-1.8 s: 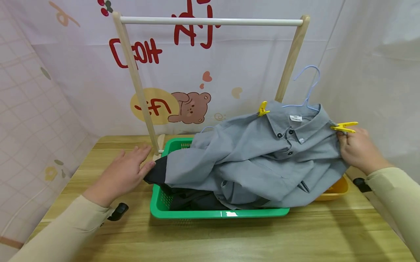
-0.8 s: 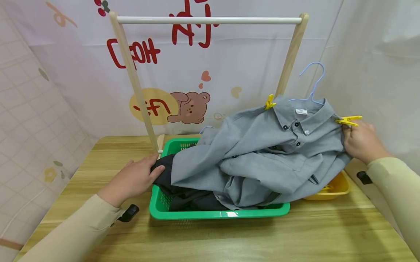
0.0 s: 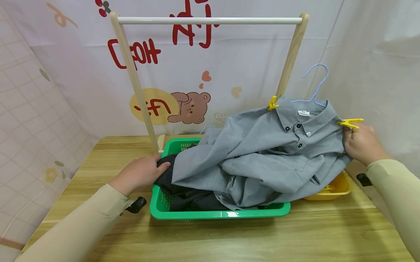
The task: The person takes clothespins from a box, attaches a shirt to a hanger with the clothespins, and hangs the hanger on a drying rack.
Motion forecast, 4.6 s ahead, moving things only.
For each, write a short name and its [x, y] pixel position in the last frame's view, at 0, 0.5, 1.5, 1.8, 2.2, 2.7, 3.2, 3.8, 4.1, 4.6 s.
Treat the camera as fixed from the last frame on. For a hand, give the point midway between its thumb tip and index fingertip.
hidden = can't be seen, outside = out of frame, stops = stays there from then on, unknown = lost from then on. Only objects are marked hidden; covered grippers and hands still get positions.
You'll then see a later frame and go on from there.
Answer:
green plastic basket: [220, 184] [219, 184] [204, 187] [196, 188] [191, 188] [189, 188] [173, 185] [156, 185] [149, 185] [147, 187]
black shirt on a blue hanger: [194, 196] [195, 197] [180, 197] [171, 196] [167, 195] [165, 195] [153, 191] [142, 187] [138, 185] [137, 186]
left hand: [166, 160] [167, 155] [155, 161] [147, 163] [143, 163] [141, 160] [128, 157] [111, 157] [106, 158] [104, 162]
right hand: [349, 127] [352, 128] [357, 130] [357, 130] [357, 130] [355, 129] [357, 130] [359, 132] [360, 131] [361, 129]

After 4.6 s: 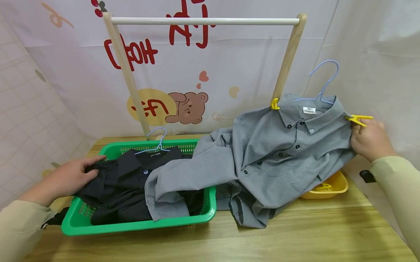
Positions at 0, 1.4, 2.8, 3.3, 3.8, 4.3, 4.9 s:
black shirt on a blue hanger: [133, 188] [161, 201] stops
left hand: [101, 163] [156, 165] [190, 135] [230, 135] [246, 172] [223, 143] [212, 146]
right hand: [360, 129] [355, 126] [347, 123] stops

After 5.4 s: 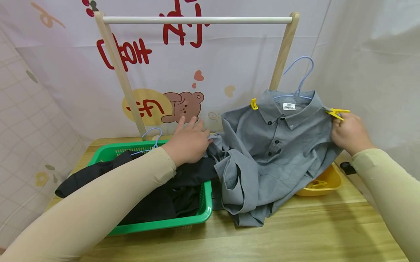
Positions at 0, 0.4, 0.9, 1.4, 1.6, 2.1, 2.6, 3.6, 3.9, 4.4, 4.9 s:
gray shirt pinned to a blue hanger with yellow clothespins: [275, 154] [277, 150] [276, 150] [276, 150] [276, 150] [273, 150] [268, 150] [250, 145] [244, 143] [235, 138] [221, 131]
left hand: [211, 138] [227, 138] [213, 127] [173, 101] [150, 91] [130, 94] [134, 103] [136, 108] stops
right hand: [339, 119] [346, 119] [345, 119] [347, 119] [347, 119] [341, 118] [332, 117] [300, 108] [292, 107] [276, 102] [257, 95]

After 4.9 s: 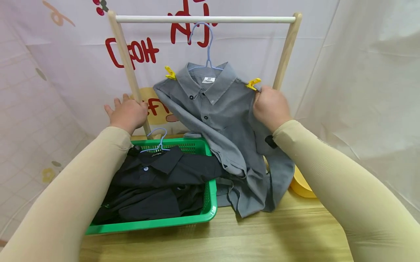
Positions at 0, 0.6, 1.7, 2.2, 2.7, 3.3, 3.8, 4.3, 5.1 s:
gray shirt pinned to a blue hanger with yellow clothespins: [226, 130] [213, 122] [200, 112] [200, 112] [201, 113] [201, 115] [197, 115] [199, 115] [201, 116]
right hand: [262, 96] [242, 85] [227, 72] [228, 72] [229, 79] [223, 84] [214, 83] [214, 80] [218, 82]

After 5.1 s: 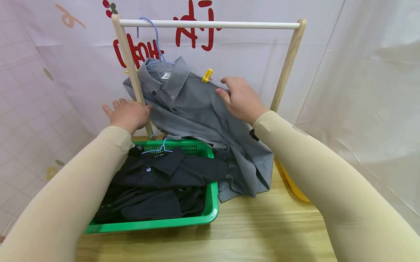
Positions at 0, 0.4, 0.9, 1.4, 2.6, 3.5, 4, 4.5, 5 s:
left hand: [144, 113] [144, 115] [139, 116] [128, 122] [114, 166] [114, 170] [110, 169] [110, 166] [110, 158]
right hand: [219, 86] [228, 90] [244, 98] [250, 108] [199, 164] [200, 169] [201, 172] [201, 168] [202, 161]

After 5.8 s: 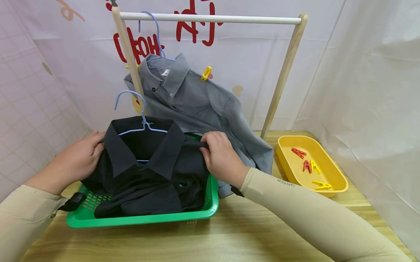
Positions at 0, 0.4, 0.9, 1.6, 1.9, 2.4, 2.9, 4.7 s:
right hand: [202, 146] [201, 138] [203, 138] [205, 138] [205, 138] [207, 139] [229, 132] unknown

